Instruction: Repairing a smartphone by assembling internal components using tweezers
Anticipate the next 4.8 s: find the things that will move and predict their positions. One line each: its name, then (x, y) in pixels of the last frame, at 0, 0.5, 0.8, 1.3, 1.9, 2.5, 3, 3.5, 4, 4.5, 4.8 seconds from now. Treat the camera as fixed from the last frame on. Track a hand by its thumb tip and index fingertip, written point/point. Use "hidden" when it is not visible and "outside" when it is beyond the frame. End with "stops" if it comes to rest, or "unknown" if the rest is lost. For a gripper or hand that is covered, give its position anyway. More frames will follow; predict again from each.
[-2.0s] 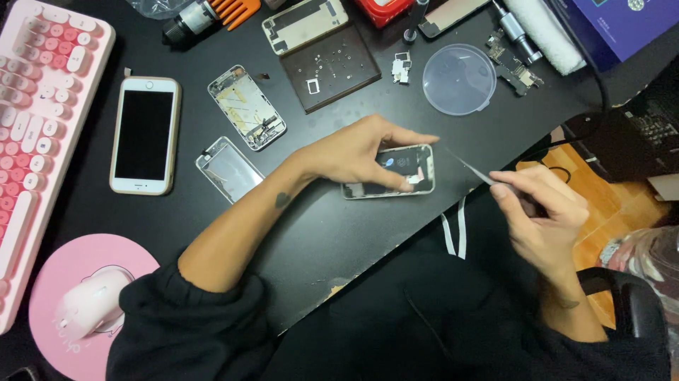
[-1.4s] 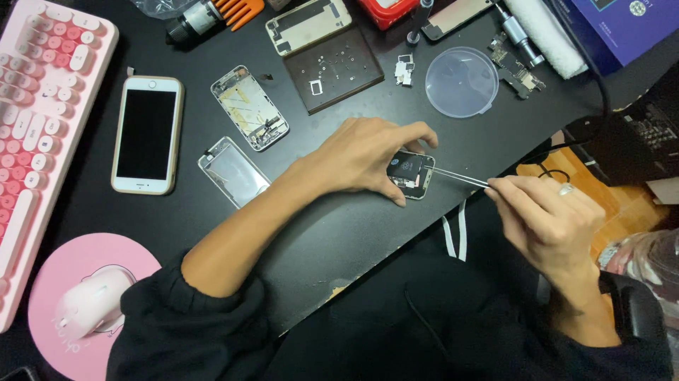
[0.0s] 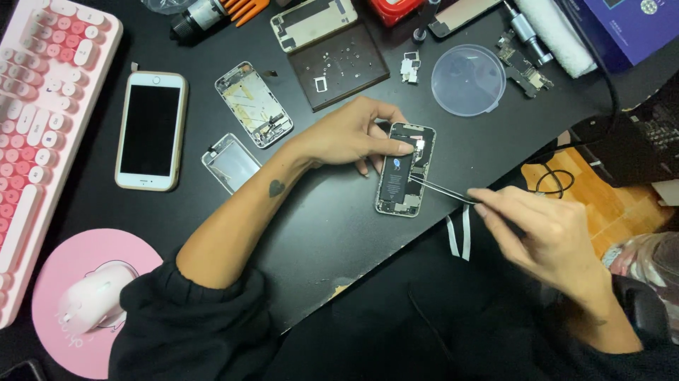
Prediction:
metal tweezers: (451, 193) (470, 169) (463, 166) (453, 164) (459, 162) (447, 171) (434, 188) (446, 168) (445, 149) (441, 166) (434, 189)
black phone battery: (396, 174) (395, 168) (395, 168) (395, 168) (395, 168) (395, 168) (395, 168) (395, 168) (403, 154) stops
left hand: (412, 148)/(405, 144) (410, 126)/(408, 144) (409, 126)/(408, 143) (411, 127)/(409, 147) (409, 124)/(410, 143) (422, 125)/(416, 125) (420, 153)/(406, 120) (422, 151)/(397, 127) (426, 181)/(393, 134) (415, 181)/(388, 141) (429, 160)/(390, 141)
right hand: (481, 210)/(470, 193) (521, 172)/(502, 171) (514, 154)/(501, 167) (490, 161)/(491, 167) (508, 163)/(488, 158) (469, 177)/(462, 168) (456, 197)/(451, 188) (464, 176)/(462, 166) (462, 158)/(459, 148) (458, 177)/(456, 167) (453, 197)/(449, 190)

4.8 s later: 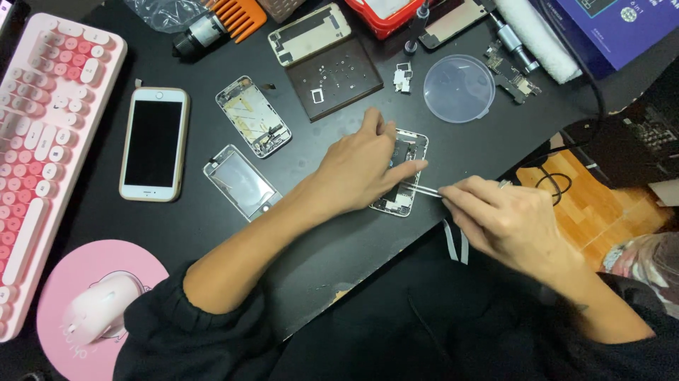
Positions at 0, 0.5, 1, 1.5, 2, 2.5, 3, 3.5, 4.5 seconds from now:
metal tweezers: (431, 192) (438, 205) (453, 208) (514, 175) (505, 147) (630, 41) (617, 6) outside outside
black phone battery: (396, 159) (395, 157) (373, 166) (422, 159) (456, 170) (572, 16) outside (600, 0) (600, 0)
left hand: (424, 164)/(386, 147) (406, 168)/(382, 149) (376, 158)/(389, 123) (415, 154)/(417, 126) (441, 166)/(446, 131) (417, 133)/(419, 116) (411, 134)/(396, 124) (432, 166)/(376, 116) (393, 196)/(415, 146)
right hand: (449, 199)/(446, 192) (458, 215)/(451, 204) (468, 219)/(462, 197) (475, 184)/(479, 188) (458, 184)/(451, 179) (547, 52)/(573, 39) (576, 19)/(594, 12) outside (513, 42)/(504, 51)

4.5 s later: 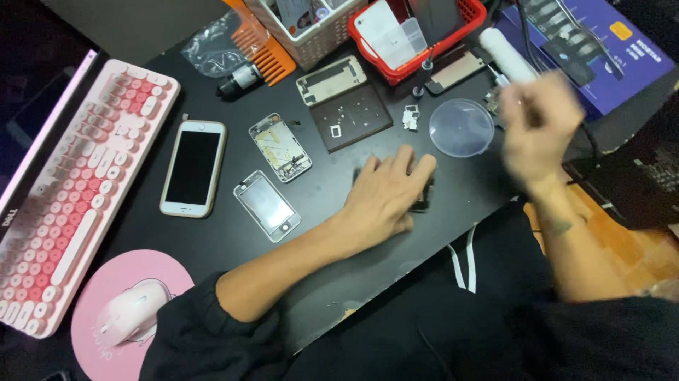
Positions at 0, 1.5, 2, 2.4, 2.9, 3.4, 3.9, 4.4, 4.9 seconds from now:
opened smartphone with black logic board: (420, 193) (434, 203) (444, 224) (447, 235) (452, 248) (449, 228) stops
left hand: (403, 221)/(423, 176) (383, 145)/(462, 198) (395, 176)/(430, 230) (399, 206)/(411, 251) (401, 221)/(408, 259) (416, 179)/(419, 233) (427, 177)/(431, 227) stops
right hand: (508, 91)/(501, 98) (455, 239)/(441, 246) (452, 261)/(446, 268) (451, 268)/(452, 274) (449, 277)/(455, 282) (452, 274)/(455, 277) (456, 274)/(453, 274) stops

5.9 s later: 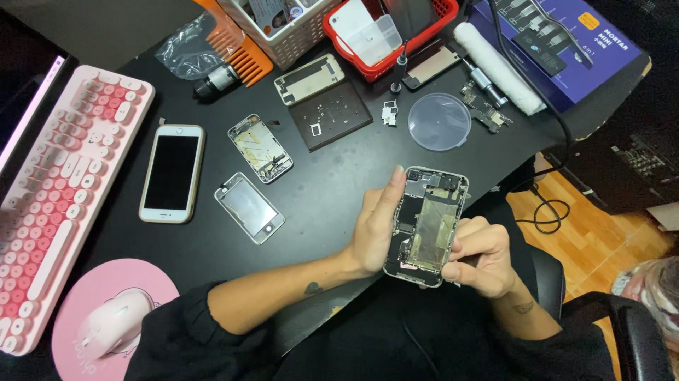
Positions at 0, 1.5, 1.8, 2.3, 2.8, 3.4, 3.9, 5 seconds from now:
opened smartphone with black logic board: (426, 226) (423, 218) (405, 201) (413, 217) (421, 218) (398, 189) (393, 185) (414, 213)
metal tweezers: (565, 32) (565, 32) (565, 32) (565, 32) (565, 32) (565, 32) (561, 26) (439, 189)
left hand: (411, 176)/(417, 218) (405, 182)/(415, 208) (391, 165)/(405, 193) (407, 175)/(425, 189) (406, 190)/(431, 183) (379, 152)/(398, 160) (370, 142)/(406, 160) (391, 165)/(441, 182)
right hand: (438, 273)/(438, 273) (434, 252)/(432, 254) (446, 205)/(440, 222) (461, 183)/(450, 177) (445, 190)/(443, 178) (462, 159)/(458, 154) (570, 33)/(572, 29) (467, 196)/(467, 182)

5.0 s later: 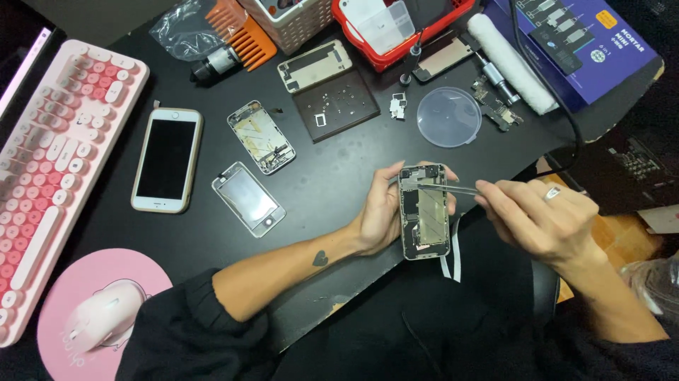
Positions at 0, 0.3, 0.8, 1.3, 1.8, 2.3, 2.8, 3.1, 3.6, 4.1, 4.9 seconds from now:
metal tweezers: (456, 189) (457, 186) (458, 184) (451, 187) (450, 181) (475, 159) (465, 128) (463, 125) (483, 142) (469, 181) (467, 184)
left hand: (402, 161)/(454, 181) (403, 162)/(454, 182) (405, 161)/(455, 181) (404, 161)/(455, 179) (410, 167)/(457, 182) (407, 161)/(457, 181) (408, 154)/(467, 182) (407, 153)/(468, 182) (412, 157)/(475, 186) (413, 160)/(473, 188) (411, 160)/(466, 182)
right hand: (480, 197)/(481, 182) (482, 194)/(483, 179) (480, 193)/(483, 182) (486, 199)/(475, 187) (480, 193)/(477, 186) (496, 165)/(490, 167) (491, 133)/(493, 138) (489, 131)/(492, 135) (506, 145)/(499, 146) (496, 192)/(496, 181) (498, 194)/(499, 186)

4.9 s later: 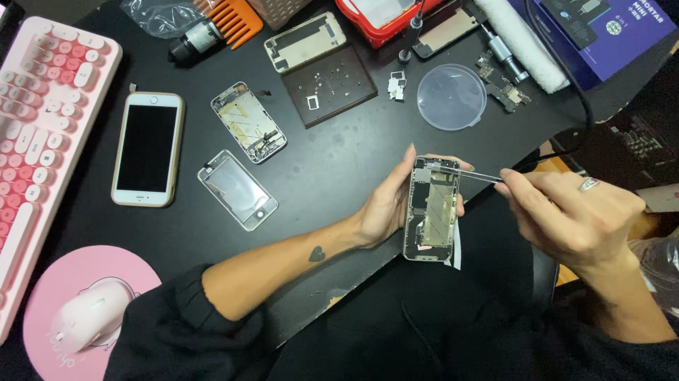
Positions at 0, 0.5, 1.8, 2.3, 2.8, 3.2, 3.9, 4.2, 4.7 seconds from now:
metal tweezers: (475, 176) (474, 178) (471, 177) (468, 175) (466, 173) (465, 172) (463, 98) stops
left hand: (411, 146)/(470, 169) (411, 147)/(469, 166) (408, 143)/(468, 165) (409, 145)/(469, 166) (409, 144)/(469, 165) (410, 144)/(470, 165) (413, 144)/(477, 179) stops
right hand: (505, 182)/(506, 172) (499, 187)/(507, 180) (496, 187)/(499, 181) (496, 184)/(501, 183) (494, 179)/(496, 181) (495, 177)/(496, 179) (489, 99)/(489, 103) stops

